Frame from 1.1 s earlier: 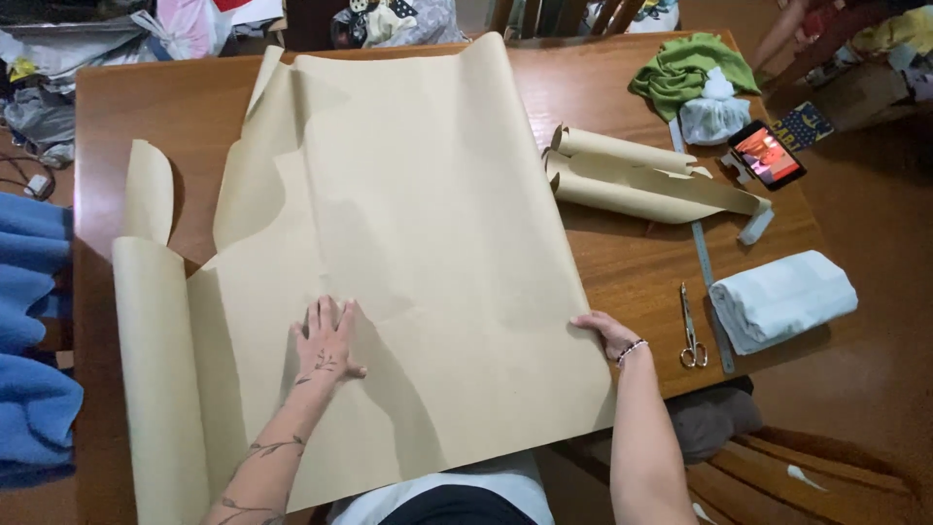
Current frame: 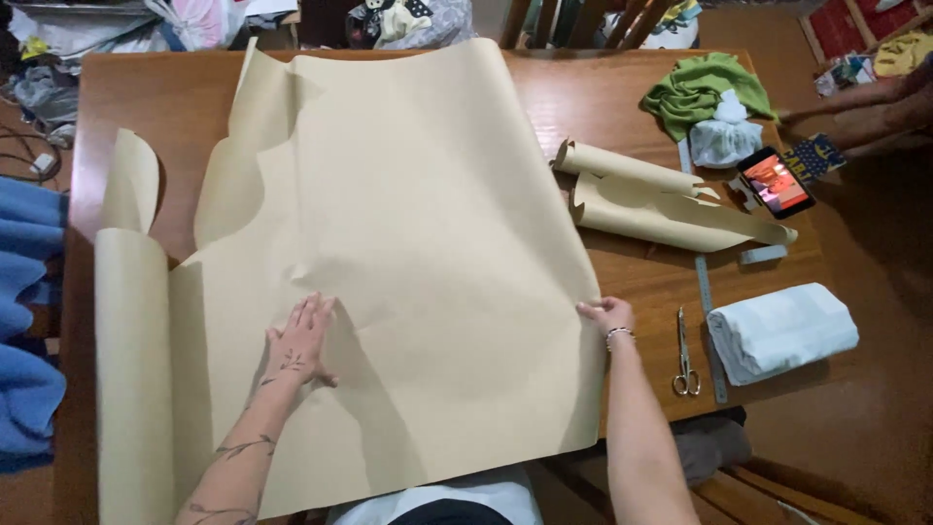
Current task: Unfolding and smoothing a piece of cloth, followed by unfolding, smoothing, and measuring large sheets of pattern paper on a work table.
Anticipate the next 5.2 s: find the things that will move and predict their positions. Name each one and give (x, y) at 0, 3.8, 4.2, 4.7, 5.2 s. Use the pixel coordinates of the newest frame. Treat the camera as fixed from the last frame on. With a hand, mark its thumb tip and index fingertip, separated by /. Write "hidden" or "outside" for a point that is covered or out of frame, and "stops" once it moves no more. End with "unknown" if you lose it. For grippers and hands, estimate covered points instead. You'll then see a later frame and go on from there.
large beige pattern paper sheet: (372, 280) (381, 294) (382, 279) (370, 250) (411, 277)
left hand: (335, 386)/(332, 303) (267, 245)/(232, 233) (245, 252)/(230, 245) (199, 236)/(200, 248) (253, 217)/(254, 217)
right hand: (577, 305)/(596, 301) (646, 108)/(659, 87) (568, 246)/(580, 247) (598, 228)/(602, 232) (616, 223)/(616, 226)

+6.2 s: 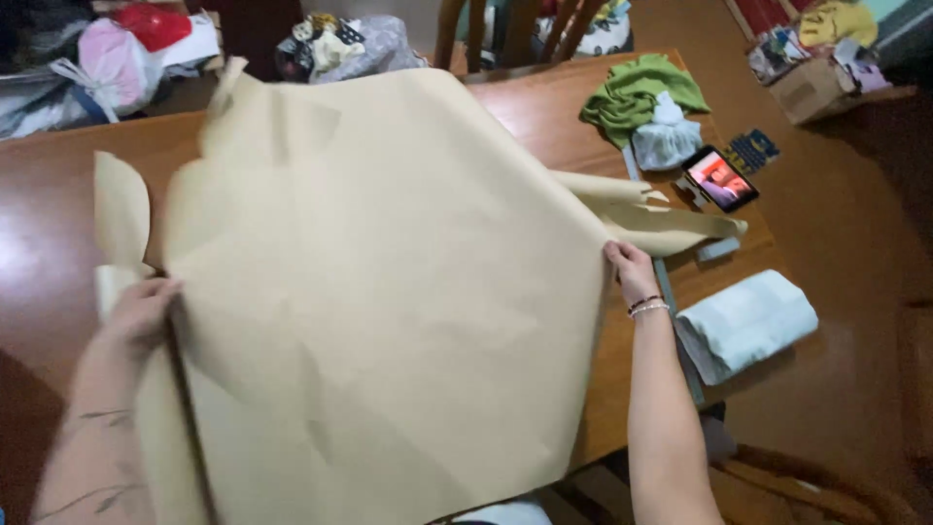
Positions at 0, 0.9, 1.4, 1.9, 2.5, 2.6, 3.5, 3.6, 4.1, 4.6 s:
large beige pattern paper sheet: (350, 303) (261, 298) (236, 228) (235, 346) (307, 398) (309, 401) (324, 383) (325, 385) (326, 380) (327, 387)
right hand: (605, 244)/(602, 255) (649, 181)/(648, 194) (663, 169)/(659, 178) (646, 343)/(649, 351) (596, 404)/(595, 401) (596, 396)/(590, 396) (503, 329)/(500, 314) (492, 313)/(495, 297) (476, 295)/(484, 290) (518, 316)/(526, 313)

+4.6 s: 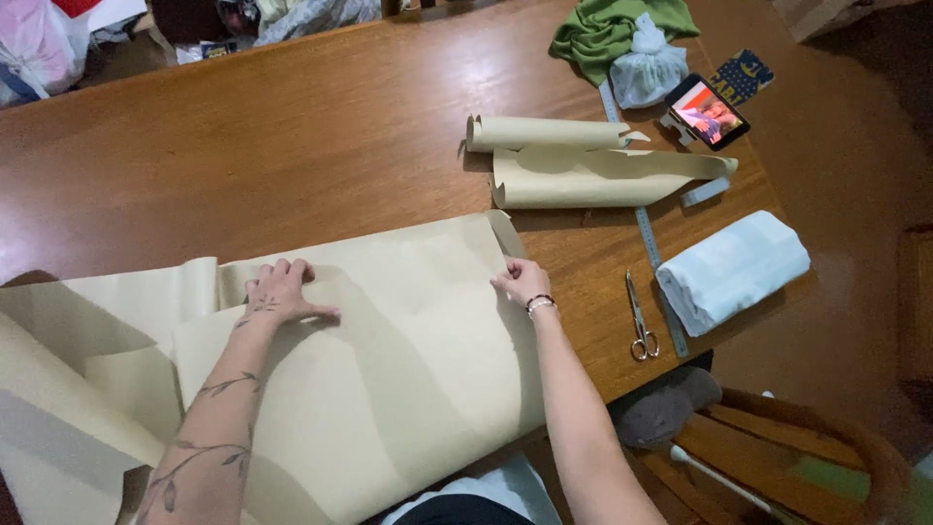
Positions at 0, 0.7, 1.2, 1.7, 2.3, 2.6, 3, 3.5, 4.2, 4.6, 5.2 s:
large beige pattern paper sheet: (292, 376) (265, 405) (257, 430) (274, 425) (277, 416) (276, 415) (268, 399) (270, 411) (289, 402) (335, 387) (334, 390)
left hand: (343, 313)/(309, 280) (112, 484)/(51, 446) outside outside outside outside outside outside (354, 389)/(338, 366) (433, 319)/(403, 262) (393, 333)/(353, 285)
right hand: (491, 282)/(501, 278) (495, 277)/(509, 277) (503, 277)/(517, 276) (511, 275)/(520, 270) (522, 264)/(534, 269) (524, 262)/(535, 264) (532, 257)/(546, 263) (536, 254)/(548, 257) (536, 256)/(552, 239) (531, 261)/(540, 252) (491, 259)/(495, 254)

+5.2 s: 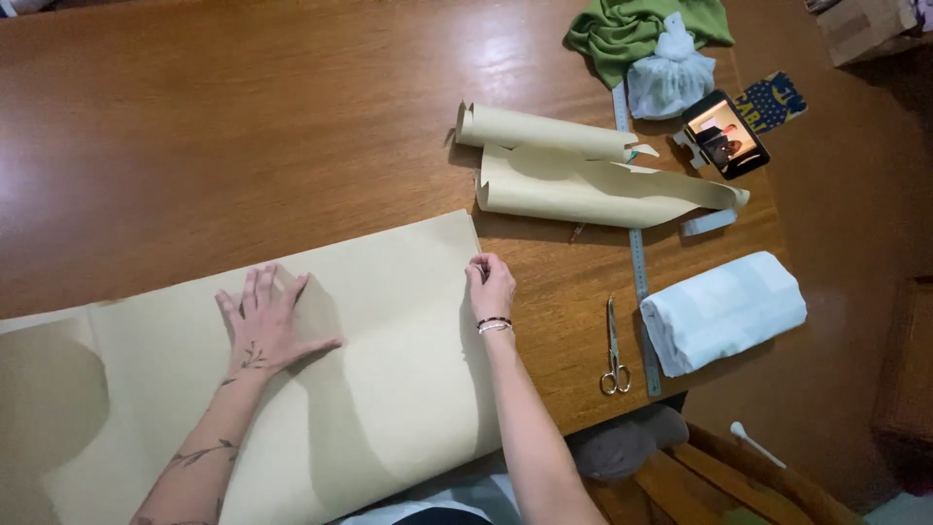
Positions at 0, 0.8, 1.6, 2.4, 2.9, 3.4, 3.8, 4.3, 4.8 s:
large beige pattern paper sheet: (270, 394) (289, 365) (292, 372) (225, 418) (252, 393) (255, 391) (254, 391) (251, 393) (247, 401)
left hand: (344, 339)/(307, 279) (470, 226)/(472, 220) (395, 252)/(397, 236) (159, 349)/(103, 311) (130, 321)/(106, 314) (125, 308)/(109, 309) (130, 305)/(107, 316) stops
right hand: (468, 268)/(473, 263) (469, 271)/(475, 264) (471, 272)/(475, 264) (486, 282)/(471, 247) (480, 283)/(473, 243) (482, 284)/(472, 243) (482, 283)/(475, 241) (483, 283)/(476, 240) (460, 266)/(471, 247)

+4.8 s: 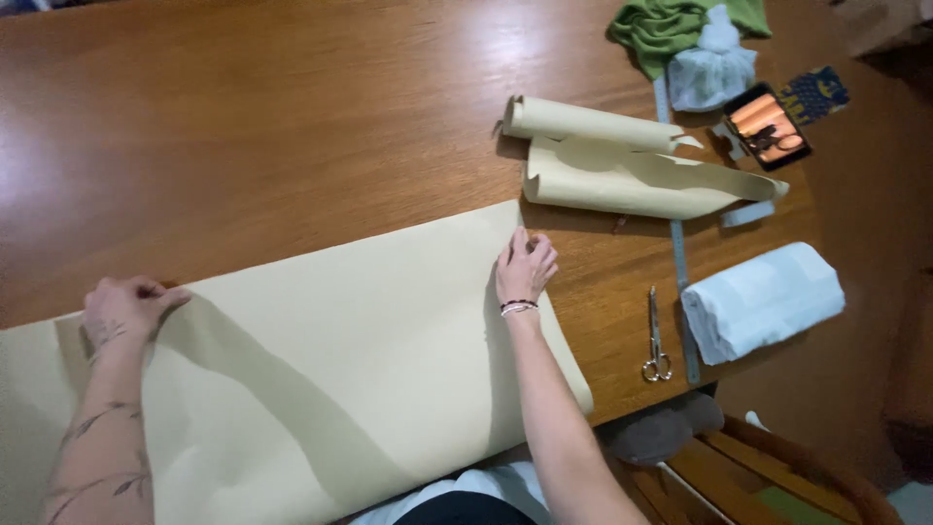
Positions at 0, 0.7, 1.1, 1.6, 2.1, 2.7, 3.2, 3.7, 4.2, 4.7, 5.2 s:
large beige pattern paper sheet: (306, 379) (252, 405) (253, 407) (249, 406) (246, 407) (250, 415) (247, 414) (277, 396) (331, 354) (346, 342) (348, 340)
left hand: (192, 288)/(166, 293) (185, 294)/(170, 293) (187, 289)/(173, 290) (191, 289)/(176, 286) (186, 292)/(179, 286) (183, 299)/(182, 294) (173, 300)/(171, 298) (169, 295)/(163, 297) (162, 300)/(158, 302) (155, 302)/(150, 297) (153, 305)/(151, 304)
right hand: (505, 251)/(517, 232) (473, 250)/(520, 228) (474, 250)/(521, 229) (474, 250)/(522, 229) (476, 249)/(523, 229) (478, 247)/(523, 227) (477, 248)/(523, 227) (475, 245)/(510, 216) (507, 233)/(521, 222) (521, 233)/(529, 229) (524, 229)/(527, 227)

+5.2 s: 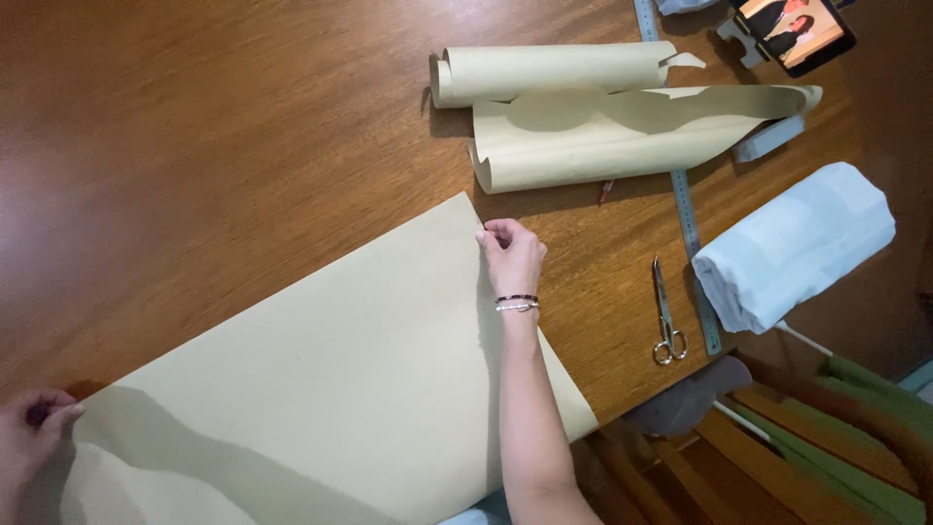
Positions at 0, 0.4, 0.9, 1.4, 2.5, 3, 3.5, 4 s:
large beige pattern paper sheet: (303, 405) (303, 408) (289, 422) (283, 434) (262, 457) (299, 434) (296, 437) (286, 445)
left hand: (82, 403)/(79, 403) (84, 400)/(78, 402) (80, 399)/(78, 402) (88, 395)/(85, 395) (480, 327)/(474, 287) (473, 327)/(475, 284) (483, 332)/(480, 287) (497, 371)/(478, 291)
right hand: (481, 233)/(485, 229) (481, 234)/(484, 229) (481, 233)/(483, 233) (481, 232)/(485, 234) (485, 230)/(470, 213) (461, 352)/(472, 315) (513, 452)/(565, 411) (520, 453)/(580, 417)

